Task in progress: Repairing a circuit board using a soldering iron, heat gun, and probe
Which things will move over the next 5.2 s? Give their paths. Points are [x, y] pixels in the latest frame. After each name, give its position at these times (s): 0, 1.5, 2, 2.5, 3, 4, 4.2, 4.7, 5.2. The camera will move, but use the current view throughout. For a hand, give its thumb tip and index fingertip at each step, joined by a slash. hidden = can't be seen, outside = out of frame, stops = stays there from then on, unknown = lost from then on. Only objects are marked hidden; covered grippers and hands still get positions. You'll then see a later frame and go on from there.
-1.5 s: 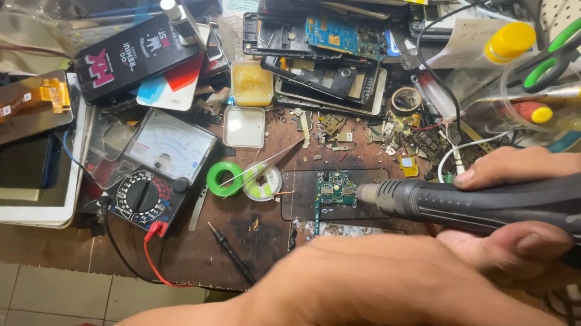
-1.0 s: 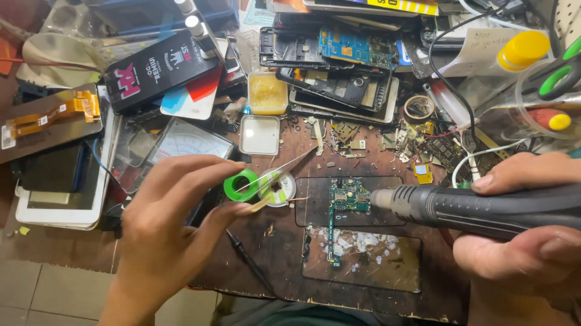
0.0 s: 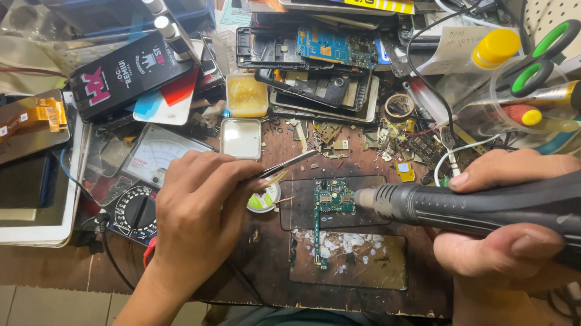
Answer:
metal tweezers: [281, 167] [283, 195] [286, 198] [294, 200] [299, 197] [300, 198] [301, 198] [301, 199] [304, 203]
left hand: [260, 176]/[257, 173] [303, 199]/[300, 190] [306, 203]/[303, 190] [310, 205]/[312, 193] [315, 203]/[313, 191] [317, 203]/[315, 191] [316, 202]/[316, 192] [317, 204]/[315, 191] [317, 205]/[316, 196]
right hand: [528, 229]/[501, 207] [545, 226]/[516, 204] [528, 218]/[481, 202] [531, 221]/[486, 207] [533, 229]/[504, 208] [529, 233]/[507, 215] [529, 232]/[507, 216] [534, 226]/[460, 194] [519, 230]/[504, 212]

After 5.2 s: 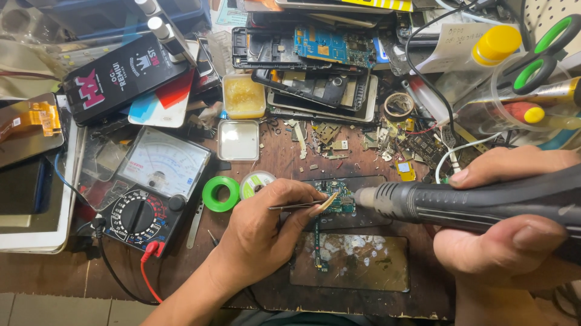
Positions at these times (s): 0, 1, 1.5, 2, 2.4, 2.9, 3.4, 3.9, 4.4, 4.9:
black heat gun: [472, 206] [466, 206] [465, 206] [464, 210] [467, 211] [480, 202] [479, 210] [484, 203] [481, 202] [482, 207]
metal tweezers: [302, 206] [294, 202] [290, 203] [292, 203] [293, 203] stops
right hand: [525, 232]/[509, 213] [527, 221]/[469, 201] [527, 232]/[505, 220] [526, 234]/[481, 205] [532, 222]/[462, 192] [539, 219]/[472, 196] [509, 209]/[464, 205] [539, 195]/[464, 193] [516, 194]/[458, 178] [493, 196]/[453, 182]

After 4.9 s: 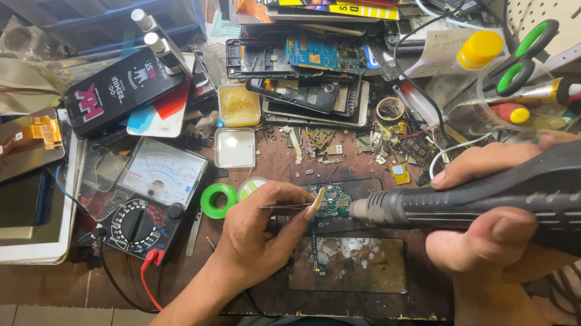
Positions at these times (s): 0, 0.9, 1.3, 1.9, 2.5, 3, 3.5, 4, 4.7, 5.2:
black heat gun: [468, 205] [467, 197] [468, 203] [464, 201] [454, 199] [450, 202] [451, 209] [452, 202] [459, 203] [463, 204]
metal tweezers: [292, 206] [294, 224] [294, 221] [295, 218] [287, 208] [289, 209] [289, 209] [290, 210] [290, 209] [283, 208]
left hand: [310, 210]/[306, 199] [316, 222]/[305, 221] [316, 221]/[308, 219] [316, 220]/[307, 217] [306, 209]/[300, 203] [308, 212]/[302, 204] [308, 213]/[303, 203] [309, 212]/[304, 202] [308, 212]/[303, 202] [304, 206]/[297, 198]
right hand: [477, 193]/[441, 181] [517, 206]/[477, 202] [517, 205]/[452, 196] [501, 222]/[460, 198] [516, 194]/[485, 208] [514, 206]/[459, 210] [510, 215]/[447, 189] [518, 203]/[479, 203] [519, 209]/[465, 211] [522, 219]/[452, 195]

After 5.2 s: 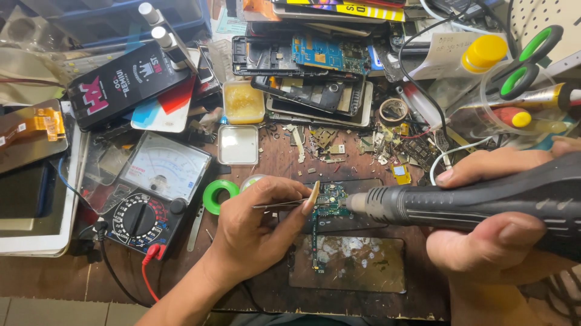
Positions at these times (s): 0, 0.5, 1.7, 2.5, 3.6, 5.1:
metal tweezers: [286, 205] [293, 195] [293, 191] [296, 193] stops
left hand: [307, 204]/[300, 195] [317, 198]/[308, 193] stops
right hand: [525, 218]/[455, 195] [525, 196]/[454, 182] [516, 199]/[460, 202] [531, 208]/[472, 193] [510, 196]/[456, 197] [526, 204]/[456, 191]

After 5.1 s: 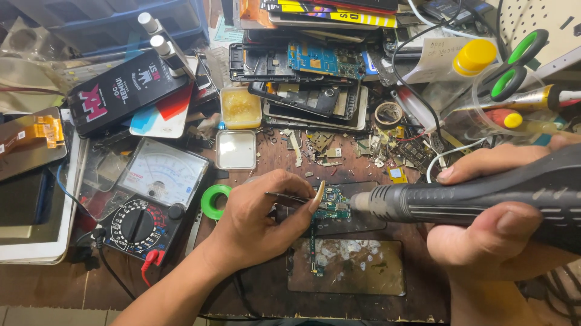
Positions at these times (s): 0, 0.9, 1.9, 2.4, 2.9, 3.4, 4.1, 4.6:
right hand: [516, 200]/[451, 190] [501, 208]/[436, 189] [511, 194]/[451, 196] [501, 215]/[436, 185] [505, 194]/[444, 192] [514, 195]/[452, 197] [524, 201]/[477, 194] [520, 199]/[457, 196]

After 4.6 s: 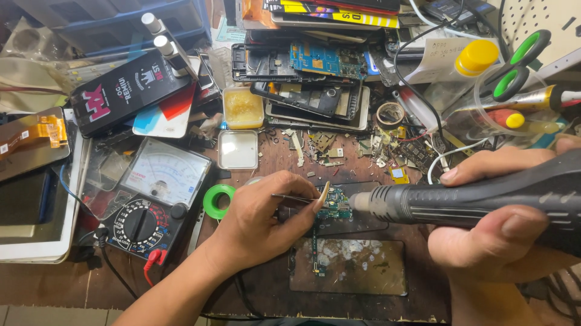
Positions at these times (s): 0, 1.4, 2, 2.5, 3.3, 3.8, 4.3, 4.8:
right hand: [524, 199]/[459, 196] [497, 198]/[440, 185] [500, 203]/[443, 190] [506, 198]/[443, 190] [508, 202]/[452, 200] [518, 202]/[462, 204] [491, 208]/[451, 206] [511, 209]/[441, 195]

